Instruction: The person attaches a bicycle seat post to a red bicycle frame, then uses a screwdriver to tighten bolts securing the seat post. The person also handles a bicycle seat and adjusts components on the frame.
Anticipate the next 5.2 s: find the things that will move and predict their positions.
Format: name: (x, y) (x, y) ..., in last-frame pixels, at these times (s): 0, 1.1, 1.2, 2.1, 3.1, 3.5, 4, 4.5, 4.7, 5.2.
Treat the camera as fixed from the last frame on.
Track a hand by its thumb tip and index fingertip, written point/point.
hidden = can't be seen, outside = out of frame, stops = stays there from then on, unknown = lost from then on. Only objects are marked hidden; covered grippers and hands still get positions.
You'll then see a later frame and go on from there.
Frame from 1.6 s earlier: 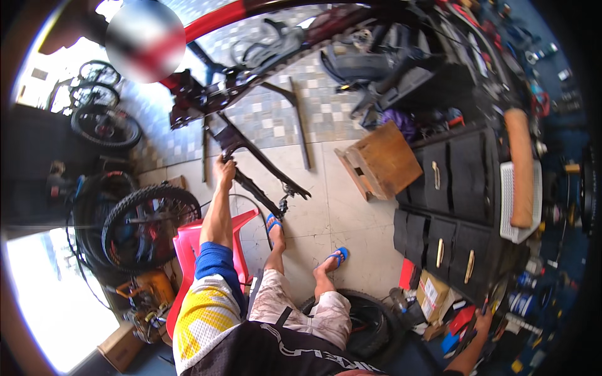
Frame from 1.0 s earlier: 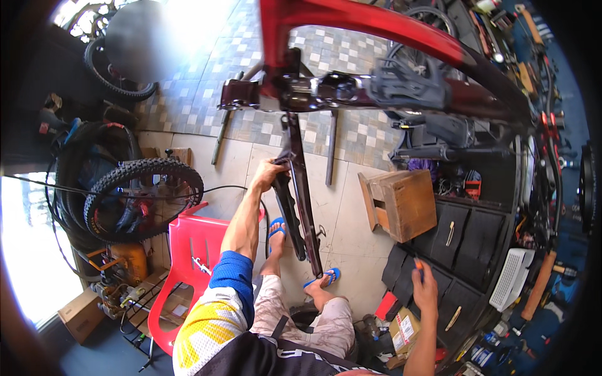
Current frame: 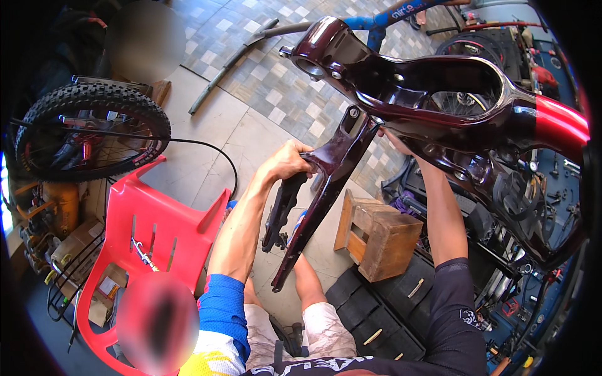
orange and blue utility knife: hidden hidden hidden hidden (377, 143) (377, 145) (368, 124) (382, 132) (386, 134) (394, 265)
left hand: (311, 170)/(321, 161) (308, 168)/(316, 163) (308, 168)/(315, 164) (308, 168)/(318, 161) (312, 178)/(320, 173) (312, 177)/(321, 172) (309, 176)/(319, 169) (307, 174)/(316, 168) (309, 173)/(317, 168) (302, 177)/(302, 170)
right hand: (389, 117)/(385, 118) (392, 114)/(388, 110) (392, 113)/(388, 109) (408, 118)/(404, 111) (369, 141)/(367, 127) (365, 141)/(371, 126) (354, 128)/(354, 114) (362, 113)/(357, 112) (398, 107)/(394, 107) (391, 248)/(389, 253)

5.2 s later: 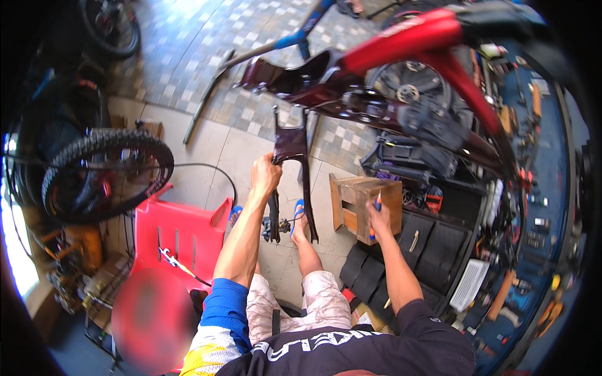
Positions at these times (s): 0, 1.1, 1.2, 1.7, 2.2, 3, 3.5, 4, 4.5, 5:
dark maroon bicycle swingarm: (293, 162) (274, 151) (276, 154) (275, 157) (276, 156) (299, 156) (295, 147) (291, 144) (295, 146) (296, 147)
orange and blue utility knife: (375, 216) (418, 346) (418, 345) (432, 356) (370, 249) (309, 203) (338, 176) (355, 130) (352, 127) (350, 125)
left hand: (277, 162)/(277, 158) (271, 142)/(254, 142) (273, 144)/(257, 144) (269, 155)/(261, 149) (261, 157)/(258, 156) (296, 151)/(282, 143) (304, 134)/(293, 131) (305, 130)/(296, 126) stops
right hand: (367, 202)/(367, 207) (416, 343)/(417, 344) (416, 341)/(417, 342) (434, 352)/(436, 353) (361, 247)/(362, 245) (295, 193)/(304, 196) (329, 160)/(329, 163) (346, 112)/(338, 123) (336, 112)/(343, 127) (332, 112)/(337, 125)

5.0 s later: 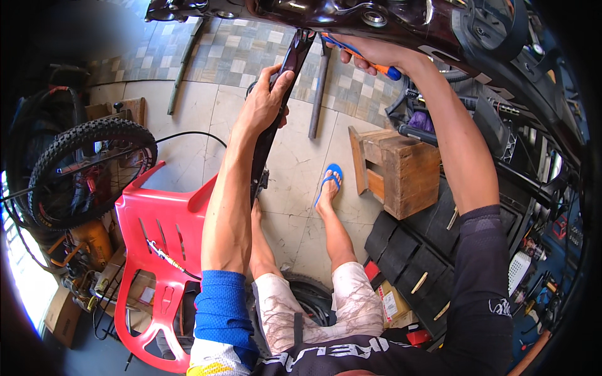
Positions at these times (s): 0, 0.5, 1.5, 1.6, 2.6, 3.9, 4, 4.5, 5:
orange and blue utility knife: (361, 55) (360, 51) (331, 51) (331, 51) (359, 65) (334, 67) (334, 65) (347, 65) (360, 65)
left hand: (292, 73)/(284, 72) (292, 72)/(283, 72) (285, 81)/(281, 86) (286, 81)/(280, 85) (284, 71)/(275, 74) (291, 78)/(272, 79) (292, 76)/(273, 77) (294, 75)/(281, 75) (291, 77)/(290, 81)
right hand: (326, 36)/(342, 59) (323, 39)/(329, 47) (316, 58)/(328, 50) (317, 57)/(328, 49) (330, 41)/(337, 54) (314, 50)/(328, 59) (314, 49)/(325, 56) (319, 43)/(330, 55) (338, 39)/(325, 55)

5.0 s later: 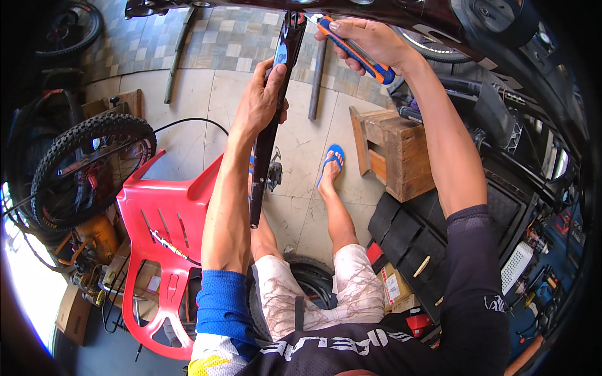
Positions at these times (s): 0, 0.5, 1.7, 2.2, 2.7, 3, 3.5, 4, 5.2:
dark maroon bicycle swingarm: (277, 94) (279, 90) (278, 95) (277, 91) (275, 90) (275, 88) (262, 63) (524, 250) (524, 250)
orange and blue utility knife: (355, 51) (350, 49) (335, 50) (315, 30) (327, 19) hidden hidden hidden hidden
small red bearing seal: (301, 18) (299, 18) (294, 22) (294, 20) (294, 17) (334, 25) (358, 123) (382, 194) (446, 318)
left hand: (283, 65)/(283, 68) (285, 65)/(277, 64) (282, 69)/(271, 66) (282, 65)/(265, 60) (280, 65)/(269, 61) (276, 61)/(271, 59) (275, 68)/(236, 44) (293, 92)/(284, 79) (402, 276)/(398, 266)
right hand: (330, 24)/(318, 41) (323, 33)/(339, 46) (304, 28)/(310, 35) (299, 22)/(305, 19) outside (343, 27)/(358, 40) (364, 124)/(374, 138) (393, 197)/(388, 205) (447, 321)/(440, 324)

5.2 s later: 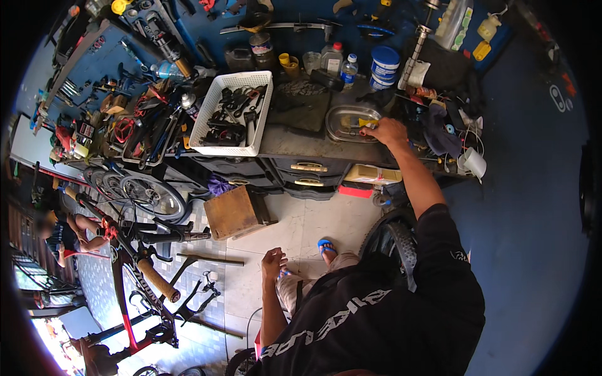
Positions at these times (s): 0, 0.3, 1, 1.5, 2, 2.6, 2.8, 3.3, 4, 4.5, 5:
orange and blue utility knife: hidden hidden (390, 146) (405, 123) stops
black plastic jug: (239, 60) (239, 60) (239, 60) (238, 61) (239, 62) (253, 67) (279, 86) (306, 118) (309, 129) (310, 133) (306, 134)
small black jug cap: hidden hidden hidden hidden hidden (253, 34) (290, 56) (309, 79) (332, 110) (341, 103) (371, 101)
left hand: (280, 251)/(279, 249) (273, 240)/(273, 238) (252, 111)/(253, 108) (241, 56)/(233, 58) (234, 42)/(214, 50) (250, 48)/(227, 41) (282, 69)/(270, 56) (318, 107)/(310, 97) (323, 118)/(318, 109) (321, 119)/(318, 110) (319, 124)/(312, 117)
right hand: (365, 132)/(381, 131) (368, 133)/(378, 128) (404, 161)/(402, 144) (403, 146)/(408, 134) (403, 143)/(407, 130) (365, 103)/(366, 85) (345, 80)/(347, 73) (320, 96)/(338, 101) (333, 115)/(329, 107) (343, 113)/(335, 103) (364, 109)/(362, 98)

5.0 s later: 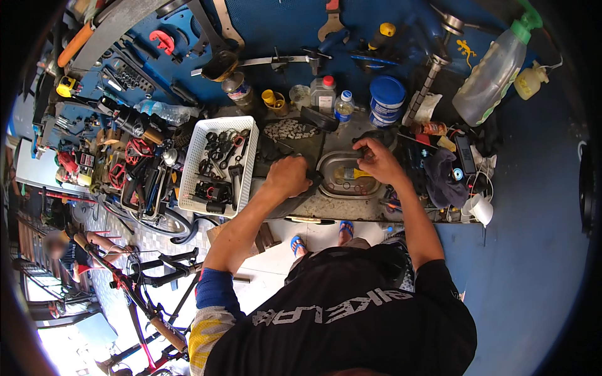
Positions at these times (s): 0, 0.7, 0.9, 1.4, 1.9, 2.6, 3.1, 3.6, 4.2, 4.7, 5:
black plastic jug: (293, 193) (297, 193) (298, 193) (300, 192) (303, 193) (294, 187) (267, 197) (263, 198) (243, 173) (200, 103) (210, 95)
small black jug cap: (367, 152) (375, 159) (375, 161) (380, 160) (383, 160) (331, 157) (317, 162) (301, 169) hidden hidden hidden
left hand: (307, 183)/(300, 174) (309, 183)/(305, 173) (310, 182)/(304, 173) (312, 182)/(306, 170) (314, 181)/(310, 169) (312, 175)/(308, 158) (282, 188)/(279, 168) (285, 189)/(281, 168) (237, 148)/(233, 132) (193, 87)/(182, 85) (202, 84)/(195, 85)
right hand: (359, 162)/(356, 148) (370, 168)/(369, 154) (372, 169)/(371, 155) (378, 168)/(376, 154) (380, 170)/(379, 156) (336, 168)/(328, 149) (299, 173)/(319, 159) (304, 182)/(300, 161) (338, 167)/(351, 134) (395, 187)/(402, 175) (399, 199)/(405, 190)

